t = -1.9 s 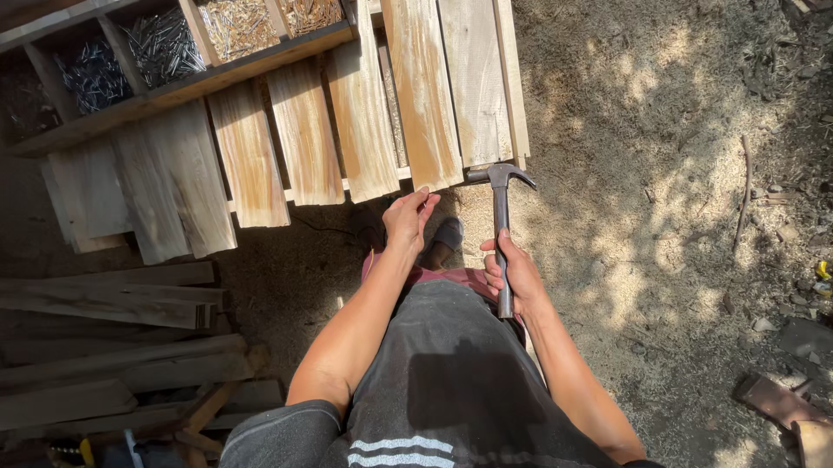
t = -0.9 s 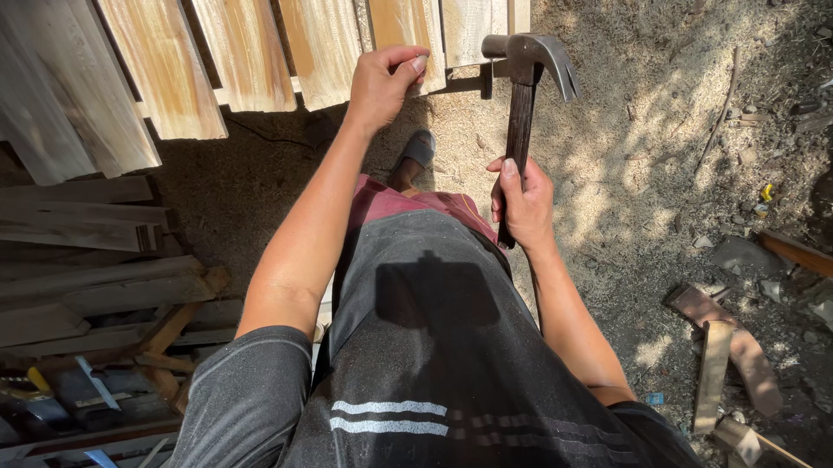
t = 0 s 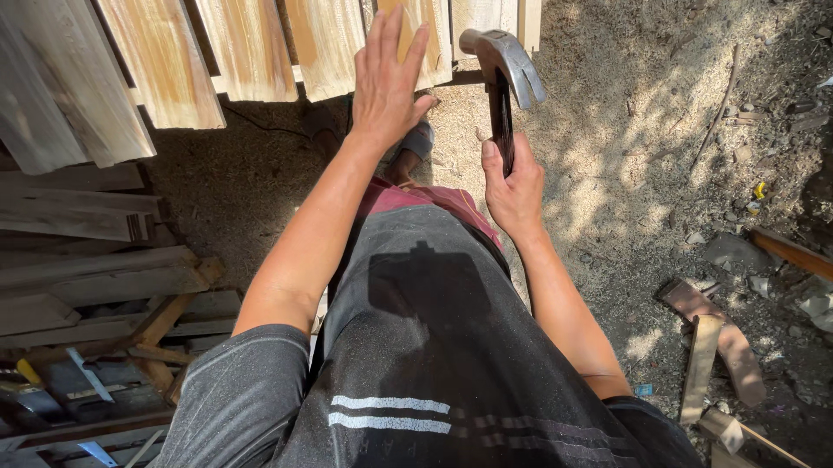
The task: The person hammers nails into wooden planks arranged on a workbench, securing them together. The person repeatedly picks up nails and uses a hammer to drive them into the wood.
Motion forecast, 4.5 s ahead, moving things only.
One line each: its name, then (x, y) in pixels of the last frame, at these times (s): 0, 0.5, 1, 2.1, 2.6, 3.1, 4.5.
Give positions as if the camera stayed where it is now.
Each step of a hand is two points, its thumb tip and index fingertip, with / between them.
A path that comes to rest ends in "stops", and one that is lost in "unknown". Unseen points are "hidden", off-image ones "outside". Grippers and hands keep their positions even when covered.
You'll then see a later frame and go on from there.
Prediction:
claw hammer: (501, 97) (504, 114) (510, 90) (496, 106) (536, 97) (556, 119) (510, 127)
orange-streaked wooden plank: (429, 32) (424, 31) (419, 35) (410, 46) (405, 45) (407, 47) outside
left hand: (427, 92)/(419, 31) (406, 81)/(402, 9) (412, 48)/(383, 22) (397, 50)/(405, 54) (397, 58)/(405, 60) (398, 55)/(395, 65) outside
right hand: (485, 142)/(494, 153) (491, 152)/(496, 163) (497, 129)/(493, 137) (478, 138)/(480, 141) (495, 154)/(505, 130) (510, 176)/(516, 147) (492, 153)/(490, 168)

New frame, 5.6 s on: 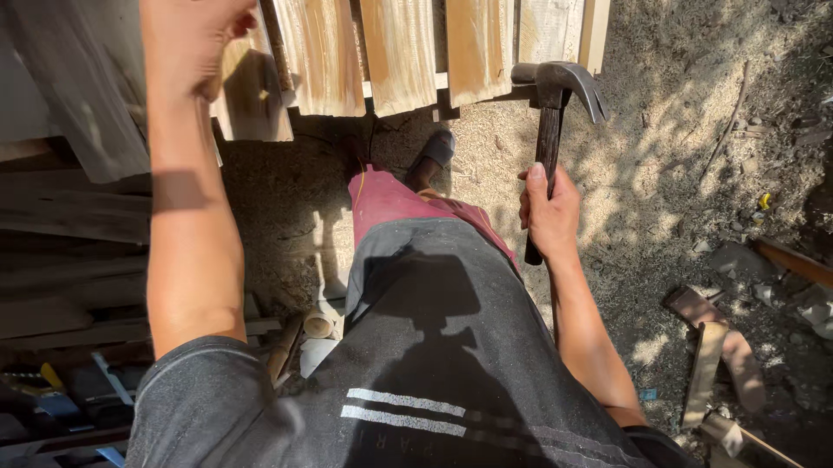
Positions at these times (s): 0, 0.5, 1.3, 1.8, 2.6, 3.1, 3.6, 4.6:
claw hammer: (549, 137) (503, 112) (511, 112) (463, 164) (426, 192) (409, 147) (400, 185) (397, 174)
small steel nail: hidden hidden hidden hidden hidden hidden outside (381, 81)
left hand: (309, 29)/(302, 23) (425, 81)/(429, 72) (358, 44)/(361, 35) unknown
right hand: (534, 166)/(524, 180) (495, 159)/(500, 164) (494, 152)/(501, 168) (445, 185)/(436, 202) (410, 206)/(400, 220) (392, 163)/(383, 178) (386, 201)/(378, 216) (373, 188)/(372, 195)

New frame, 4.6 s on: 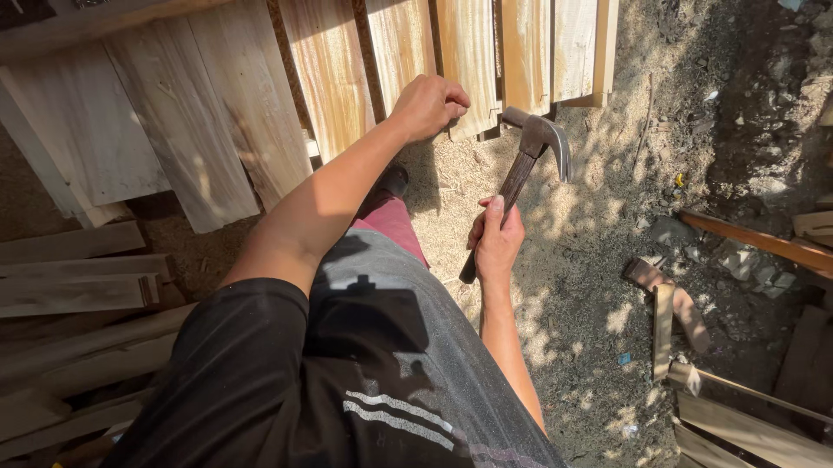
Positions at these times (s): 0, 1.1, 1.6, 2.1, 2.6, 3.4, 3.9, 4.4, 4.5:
claw hammer: (514, 182) (496, 164) (483, 161) (481, 172) (487, 177) (491, 172) (482, 178) stops
small steel nail: (466, 109) (443, 83) hidden hidden hidden hidden hidden hidden hidden
small steel nail: hidden hidden hidden (343, 44) (448, 111) hidden hidden hidden hidden
left hand: (465, 106)/(467, 103) (441, 95)/(442, 84) unknown
right hand: (497, 196)/(484, 204) (475, 186)/(472, 201) (466, 181)/(460, 198) (464, 194)/(457, 211) (467, 199)/(463, 215) (467, 193)/(466, 207) (467, 197)/(460, 215) stops

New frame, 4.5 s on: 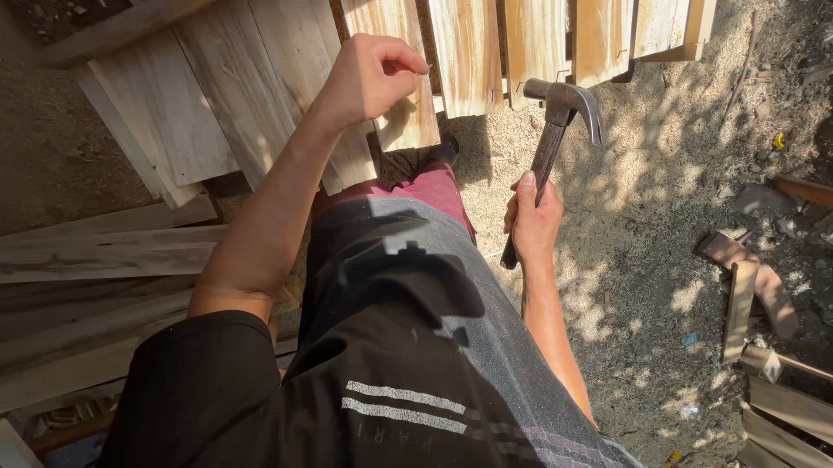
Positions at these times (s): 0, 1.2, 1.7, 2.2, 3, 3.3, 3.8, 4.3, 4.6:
claw hammer: (545, 153) (541, 165) (541, 155) (534, 143) (483, 149) (487, 148) (523, 152) (516, 160) (494, 181)
small steel nail: hidden hidden hidden hidden hidden hidden hidden (305, 3) (417, 110)
right hand: (527, 174)/(516, 192) (527, 181)/(516, 198) (526, 174)/(514, 192) (517, 165)/(506, 184) (478, 175)/(490, 183) (482, 174)/(492, 189) (504, 172)/(500, 193) (499, 182)/(492, 203) (478, 206)/(474, 223)

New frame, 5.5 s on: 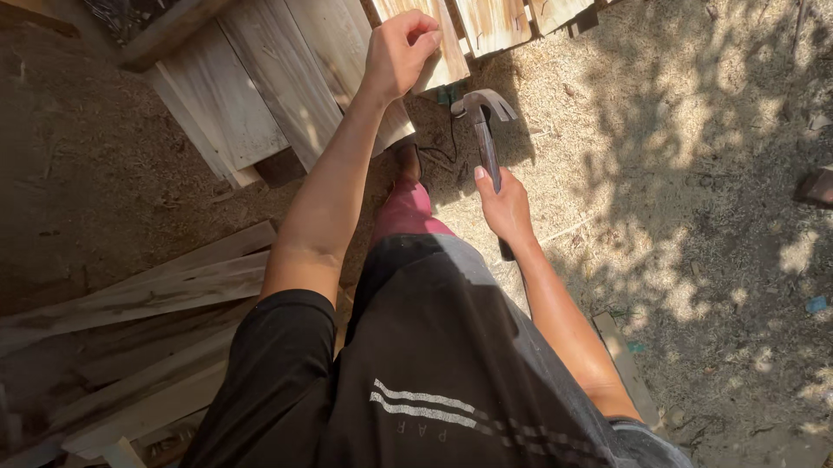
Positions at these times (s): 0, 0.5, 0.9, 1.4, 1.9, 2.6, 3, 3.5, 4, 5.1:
claw hammer: (488, 156) (511, 104) (501, 94) (527, 173) (478, 191) (436, 181) (435, 158) (415, 128) (427, 130) (418, 174)
small steel nail: (439, 32) (453, 50) (448, 52) hidden hidden hidden hidden hidden hidden hidden
small steel nail: hidden hidden hidden hidden hidden (395, 82) (412, 65) (409, 70) (409, 72) hidden
left hand: (435, 43)/(434, 42) (450, 56)/(447, 50) (446, 57)/(444, 53) outside unknown
right hand: (477, 175)/(485, 193) (491, 140)/(497, 149) (479, 126)/(487, 134) (509, 195)/(507, 213) (461, 201)/(453, 220) (419, 189)/(408, 204) (413, 173)/(407, 191) (393, 146)/(402, 164) (396, 142)/(407, 160) (399, 186)/(394, 207)

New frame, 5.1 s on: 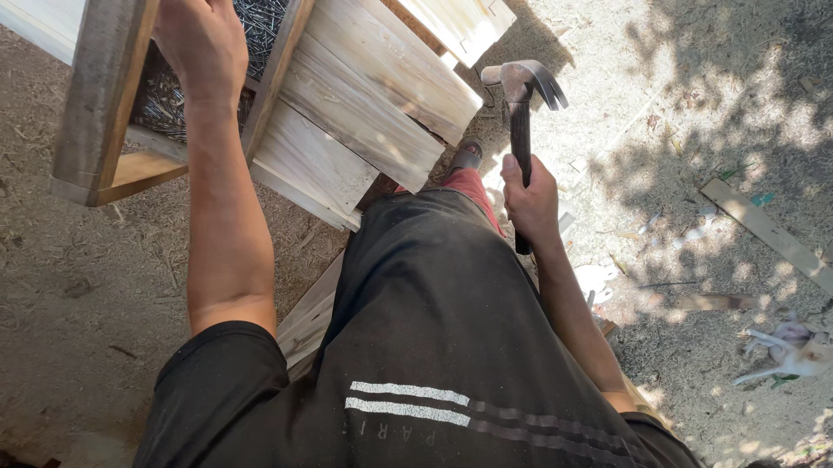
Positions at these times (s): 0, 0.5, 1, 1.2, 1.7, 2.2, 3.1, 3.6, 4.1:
claw hammer: (521, 137) (511, 116) (507, 126) (506, 128) (504, 125) (549, 125) (499, 93) (542, 120) (539, 137)
pale tan wooden plank: (391, 72) (414, 62) (379, 31) (384, 37) (387, 30) (375, 54) stops
small steel nail: hidden (403, 62) (412, 78) (411, 77) (411, 71) (445, 61) (448, 58) hidden hidden
left hand: outside (401, 65)/(399, 58) (410, 68)/(407, 63) (410, 73)/(405, 70) (406, 67)/(403, 62) (446, 61)/(448, 56) (454, 68)/(452, 75) (397, 63)/(398, 56) unknown
right hand: (509, 157)/(508, 178) (484, 114)/(481, 123) (480, 114)/(486, 123) (481, 116)/(477, 119) (478, 113)/(482, 118) (517, 148)/(521, 154) (486, 129)/(502, 132) (520, 142)/(527, 153) (524, 153)/(522, 169)

